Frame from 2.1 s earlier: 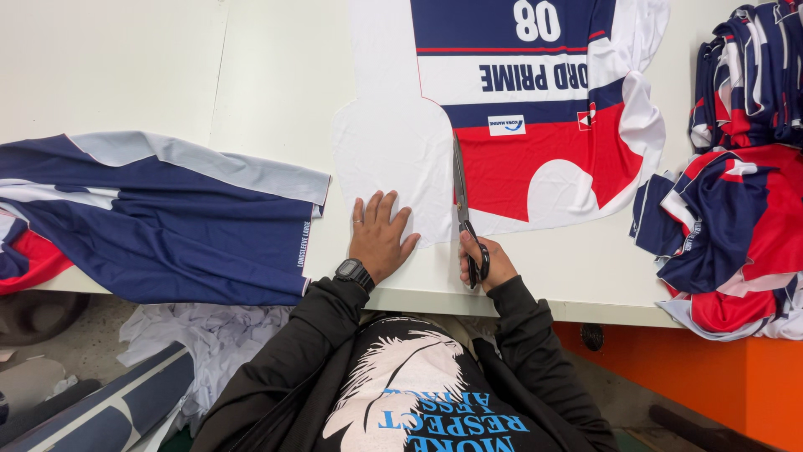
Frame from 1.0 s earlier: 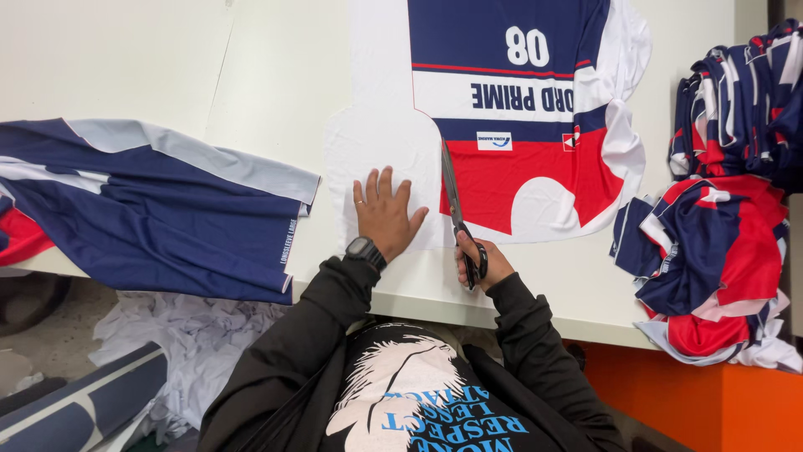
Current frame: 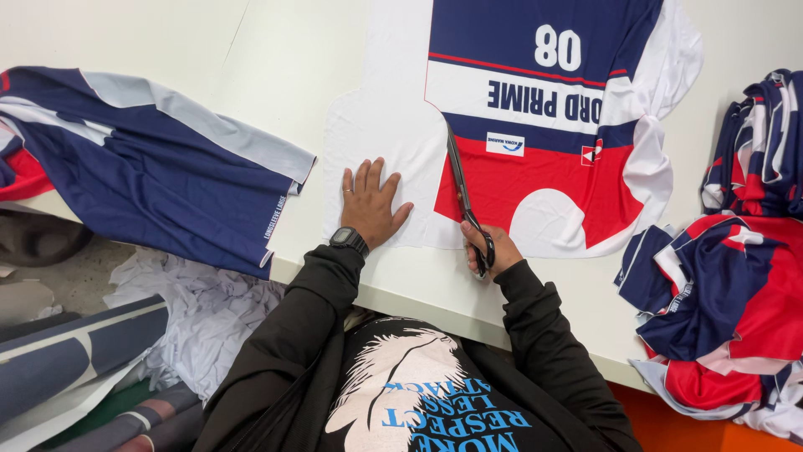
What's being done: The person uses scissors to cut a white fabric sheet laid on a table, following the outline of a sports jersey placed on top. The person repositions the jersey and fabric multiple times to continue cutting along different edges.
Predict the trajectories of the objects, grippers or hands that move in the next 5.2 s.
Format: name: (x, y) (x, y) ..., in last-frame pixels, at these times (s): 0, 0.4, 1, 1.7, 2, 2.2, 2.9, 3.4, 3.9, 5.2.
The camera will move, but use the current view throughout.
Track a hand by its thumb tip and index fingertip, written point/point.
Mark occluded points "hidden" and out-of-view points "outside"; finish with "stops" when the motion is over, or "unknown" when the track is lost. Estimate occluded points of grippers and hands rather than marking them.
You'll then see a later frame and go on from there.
large black-handled scissors: (468, 213) (478, 205) (497, 179) (514, 175) (519, 170) (521, 166) (522, 150) (527, 139) (529, 132) (526, 116)
left hand: (408, 207)/(395, 175) (413, 199)/(396, 171) (421, 188)/(399, 159) (426, 188)/(404, 159) (428, 188)/(405, 158) (428, 187)/(406, 158) (430, 186)/(407, 158) stops
right hand: (463, 221)/(471, 246) (481, 214)/(484, 239) (499, 190)/(508, 215) (514, 186)/(531, 204) (520, 187)/(537, 198) (524, 186)/(542, 195) (526, 164)/(546, 176) (535, 157)/(556, 163) (547, 144)/(566, 154) (540, 126)/(565, 135)

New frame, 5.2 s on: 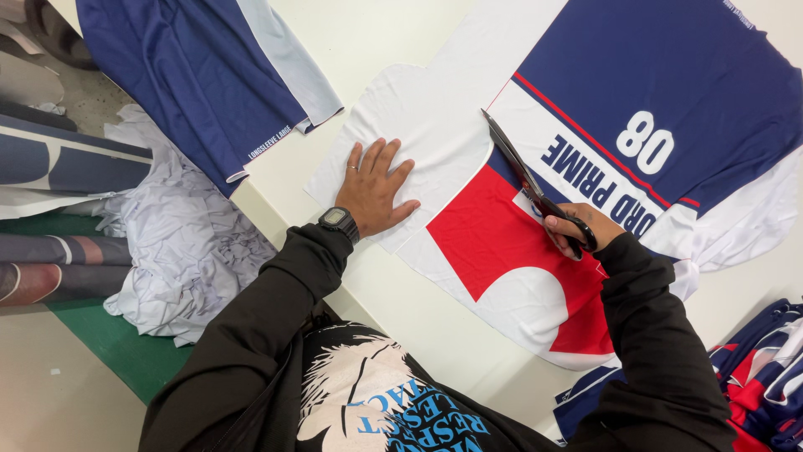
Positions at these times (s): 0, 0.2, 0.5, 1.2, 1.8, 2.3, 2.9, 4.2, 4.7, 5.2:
large black-handled scissors: (540, 197) (542, 193) (549, 186) (509, 201) (400, 251) (406, 222) (414, 204) (422, 179) (429, 171) (436, 165)
white fabric strip: (434, 118) (434, 118) (434, 118) (415, 110) (437, 87) (459, 93) stops
left hand: (413, 203)/(407, 163) (413, 203)/(407, 163) (414, 204)/(408, 163) (408, 212)/(401, 191) (383, 123)/(397, 92) (398, 149)/(423, 113) (400, 148)/(426, 113) (399, 143)/(424, 108) stops
right hand: (545, 217)/(562, 240) (547, 215)/(566, 234) (555, 214)/(572, 226) (515, 222)/(524, 241) (390, 268)/(377, 287) (397, 229)/(379, 250) (402, 208)/(387, 234) (412, 181)/(396, 208) (421, 176)/(400, 200) (423, 166)/(410, 193)

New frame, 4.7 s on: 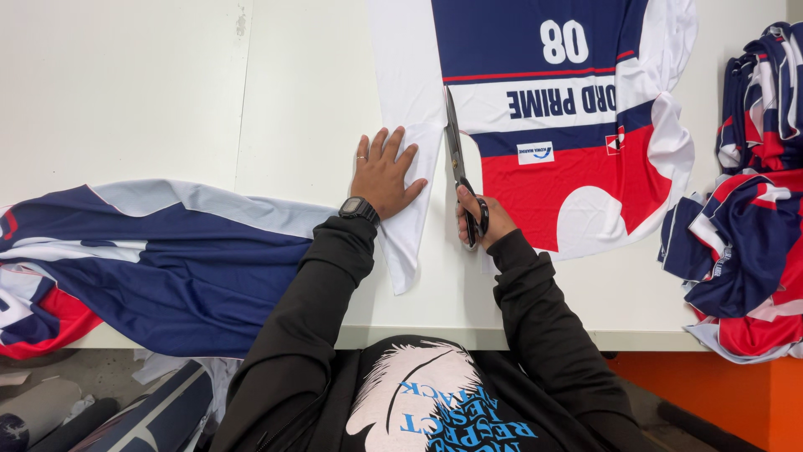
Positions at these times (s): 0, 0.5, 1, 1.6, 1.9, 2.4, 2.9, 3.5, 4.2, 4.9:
large black-handled scissors: (462, 178) (461, 170) (458, 163) (454, 155) (453, 154) (456, 140) (458, 135) (453, 132) (451, 131) (451, 111)
left hand: (421, 182)/(412, 145) (422, 181)/(412, 144) (421, 182)/(411, 146) (420, 180)/(409, 144) (418, 131)/(401, 96) stops
right hand: (461, 187)/(461, 214) (455, 179)/(461, 204) (457, 170)/(460, 197) (447, 164)/(456, 189) (451, 162)/(454, 189) (456, 147)/(458, 176) (458, 141)/(460, 171) (451, 140)/(456, 170) (445, 140)/(452, 167) (447, 116)/(453, 146)

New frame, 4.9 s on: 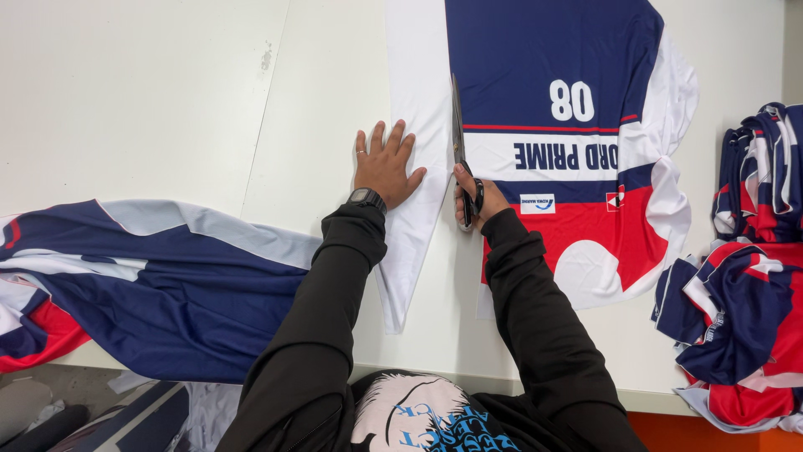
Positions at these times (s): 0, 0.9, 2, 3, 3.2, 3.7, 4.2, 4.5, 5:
large black-handled scissors: (460, 161) (461, 142) (458, 125) (455, 110) (455, 103) (453, 95) (451, 87) (452, 84) (450, 73)
right hand: (457, 165)/(459, 193) (460, 147)/(461, 178) (458, 130)/(459, 161) (448, 115)/(456, 143) (454, 107)/(456, 141) (448, 99)/(454, 129) (448, 88)/(451, 122) (444, 88)/(452, 118) (448, 76)/(453, 110)

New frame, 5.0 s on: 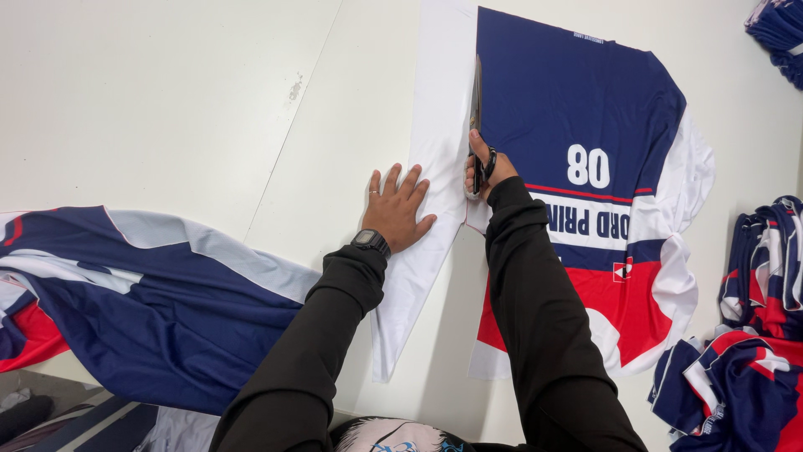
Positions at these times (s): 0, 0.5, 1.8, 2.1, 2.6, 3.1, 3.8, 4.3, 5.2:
large black-handled scissors: (476, 128) (475, 122) (472, 109) (472, 99) (473, 94) (474, 84) (475, 74) (476, 71) (473, 56)
right hand: (473, 131)/(473, 162) (474, 124)/(474, 156) (466, 109)/(470, 138) (471, 101)/(471, 135) (465, 96)/(470, 126) (470, 83)/(472, 117) (475, 73)/(476, 109) (470, 73)/(475, 104) (471, 54)/(474, 90)

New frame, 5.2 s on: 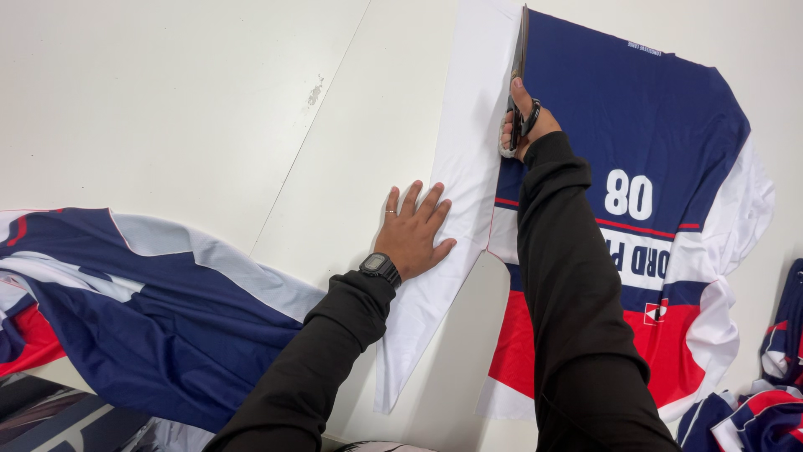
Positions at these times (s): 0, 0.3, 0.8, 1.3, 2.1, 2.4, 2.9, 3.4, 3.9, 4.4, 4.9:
large black-handled scissors: (518, 78) (519, 74) (539, 173) (493, 252) (423, 372) (449, 408) (467, 403) (613, 384) (549, 345) (480, 238) (608, 314)
navy, red and white 08 jersey panel: (626, 239) (626, 239) (626, 239) (626, 239) (520, 249) (504, 268) (493, 239) (437, 305) (434, 301) (447, 122) (511, 208)
white fabric strip: (462, 198) (462, 198) (454, 194) (413, 326) hidden hidden hidden hidden hidden hidden hidden
left hand: (450, 241)/(445, 202) (450, 238)/(445, 199) (454, 283)/(441, 224) (350, 424)/(355, 407) (386, 394)/(394, 371) (384, 383)/(384, 355) (434, 282)/(440, 238) (432, 335)/(432, 306) (369, 264)/(354, 218) (364, 259)/(334, 225) (404, 367)/(389, 332)
right hand: (517, 77)/(515, 113) (518, 75)/(516, 107) (550, 206)/(530, 211) unknown

